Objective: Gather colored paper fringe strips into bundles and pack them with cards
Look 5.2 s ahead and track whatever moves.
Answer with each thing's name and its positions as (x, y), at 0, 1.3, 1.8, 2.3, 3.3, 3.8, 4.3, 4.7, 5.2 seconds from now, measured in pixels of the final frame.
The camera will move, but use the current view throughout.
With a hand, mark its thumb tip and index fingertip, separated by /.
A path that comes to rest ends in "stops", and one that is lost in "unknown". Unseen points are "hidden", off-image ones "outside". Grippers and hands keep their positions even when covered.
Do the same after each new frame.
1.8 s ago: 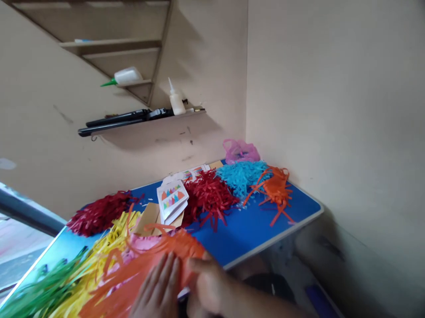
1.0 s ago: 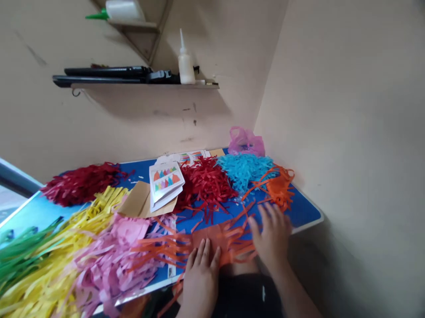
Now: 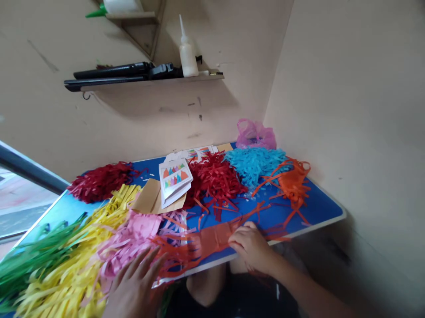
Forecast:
orange paper fringe piece: (214, 239) (217, 235) (219, 234) (219, 232) (216, 228) (217, 226) (220, 230) (220, 229) (216, 229)
left hand: (166, 272)/(174, 251) (202, 233)/(205, 239) (203, 231)/(205, 227) (205, 241)/(213, 234) (203, 229)/(203, 230) (208, 230)/(211, 230) (205, 238)/(206, 241) (205, 233)/(204, 240) (210, 232)/(214, 233)
right hand: (230, 240)/(229, 245) (229, 226)/(229, 230) (235, 221)/(234, 218) (236, 239)/(226, 229) (227, 220)/(231, 221) (221, 224)/(222, 224) (233, 224)/(237, 226) (233, 222)/(237, 224) (225, 223)/(227, 228)

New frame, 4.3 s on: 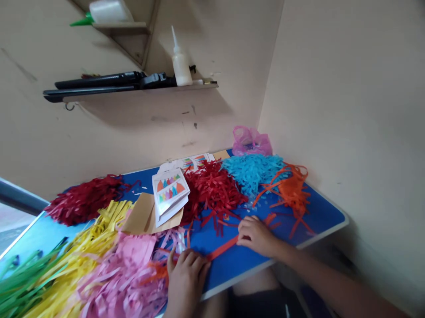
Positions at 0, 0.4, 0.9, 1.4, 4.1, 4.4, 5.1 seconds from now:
orange paper fringe piece: (223, 248) (223, 247) (218, 247) (222, 254) hidden outside (217, 297)
left hand: (207, 259)/(209, 263) (207, 253)/(206, 262) (212, 252)/(217, 252) (208, 261)/(216, 261) unknown
right hand: (237, 240)/(241, 242) (237, 237)/(241, 240) (228, 240)/(231, 245) (230, 246)/(232, 247) (252, 210)/(249, 211) (244, 258)/(242, 259) (220, 250)/(217, 250)

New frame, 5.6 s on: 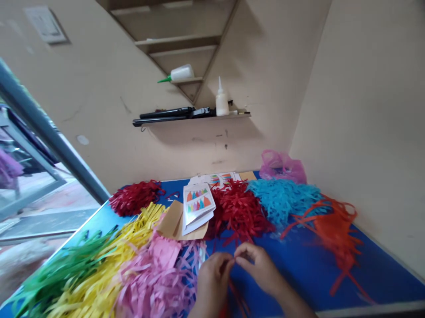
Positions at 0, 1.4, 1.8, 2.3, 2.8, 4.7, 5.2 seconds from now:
orange paper fringe piece: (229, 296) outside outside outside outside hidden hidden
right hand: (236, 259)/(234, 259) (237, 267)/(230, 255) (238, 266)/(234, 252) (239, 265)/(234, 260) (238, 265)/(235, 260) (254, 284)/(244, 285) unknown

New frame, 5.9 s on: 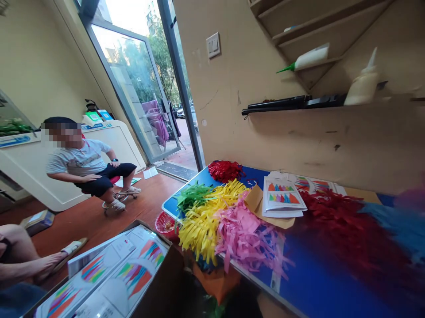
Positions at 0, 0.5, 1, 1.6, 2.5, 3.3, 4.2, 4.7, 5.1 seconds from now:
left hand: (233, 260)/(236, 260) (239, 267)/(244, 268) outside outside outside outside outside outside outside
right hand: (206, 264)/(199, 258) (248, 284)/(244, 279) outside outside outside outside unknown

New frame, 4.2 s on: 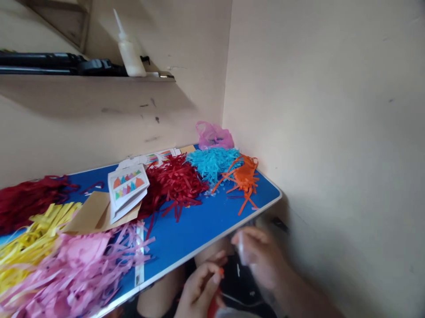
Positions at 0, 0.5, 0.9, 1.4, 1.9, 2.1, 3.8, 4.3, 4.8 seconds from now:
orange paper fringe piece: (216, 296) (200, 304) (194, 298) (193, 296) (192, 294) (193, 299) hidden hidden hidden
white string: (242, 250) (219, 255) (199, 267) (196, 261) (197, 264) (200, 266) (233, 174) (217, 168) (188, 236)
light blue paper tassel: hidden hidden hidden hidden hidden hidden (209, 143) (207, 162) (159, 242)
left hand: (219, 275)/(221, 282) (199, 269)/(199, 282) (189, 273)/(189, 264) (184, 273)/(183, 269) (182, 271)/(181, 268) (190, 275)/(184, 274) (201, 134)/(202, 135) (206, 171)/(210, 168) (152, 232)/(161, 240)
right hand: (247, 231)/(247, 243) (234, 215)/(229, 220) (203, 259)/(201, 269) (205, 263)/(208, 278) (205, 264)/(207, 278) (200, 271)/(197, 271) (237, 174)/(232, 185) (220, 166)/(218, 169) (163, 213)/(164, 218)

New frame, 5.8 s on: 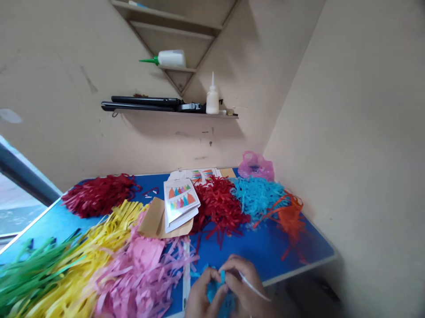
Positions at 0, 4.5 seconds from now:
right hand: (222, 270)/(222, 274) (218, 157)/(216, 159)

